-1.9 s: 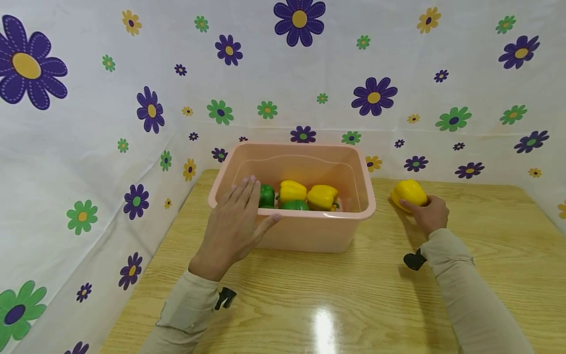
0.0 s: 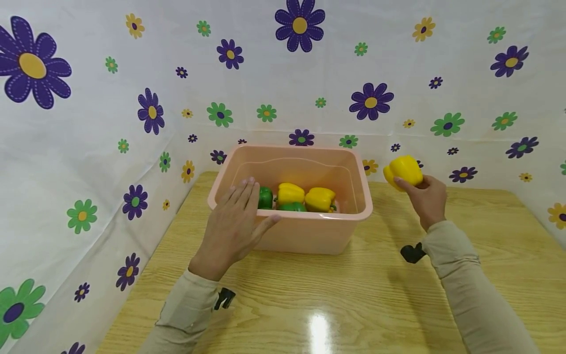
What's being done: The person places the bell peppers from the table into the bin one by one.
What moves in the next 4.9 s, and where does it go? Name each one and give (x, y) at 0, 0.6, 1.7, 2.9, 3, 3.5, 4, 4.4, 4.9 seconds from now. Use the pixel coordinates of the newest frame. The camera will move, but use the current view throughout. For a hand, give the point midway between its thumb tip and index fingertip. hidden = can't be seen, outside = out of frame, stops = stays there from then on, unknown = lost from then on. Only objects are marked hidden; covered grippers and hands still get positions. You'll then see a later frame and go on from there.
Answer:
yellow bell pepper: (403, 172) (400, 158) (387, 137) (352, 165) (312, 196) stops
right hand: (387, 175) (385, 161) (372, 143) (361, 140) (362, 139) (366, 139) (365, 139) (341, 162) (336, 175)

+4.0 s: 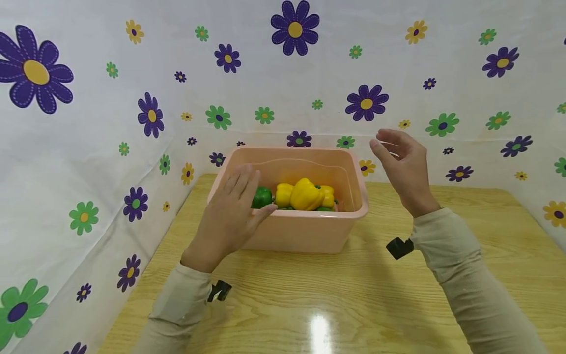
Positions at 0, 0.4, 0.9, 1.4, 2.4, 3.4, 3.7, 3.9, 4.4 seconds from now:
pink plastic bin: (289, 200) (289, 200) (294, 200) (317, 200) (352, 200) (358, 200) stops
left hand: (258, 188) (234, 159) (241, 169) (263, 169) (296, 169) (304, 169) stops
right hand: (360, 140) (337, 163) (333, 175) (356, 174) (390, 175) (397, 173) stops

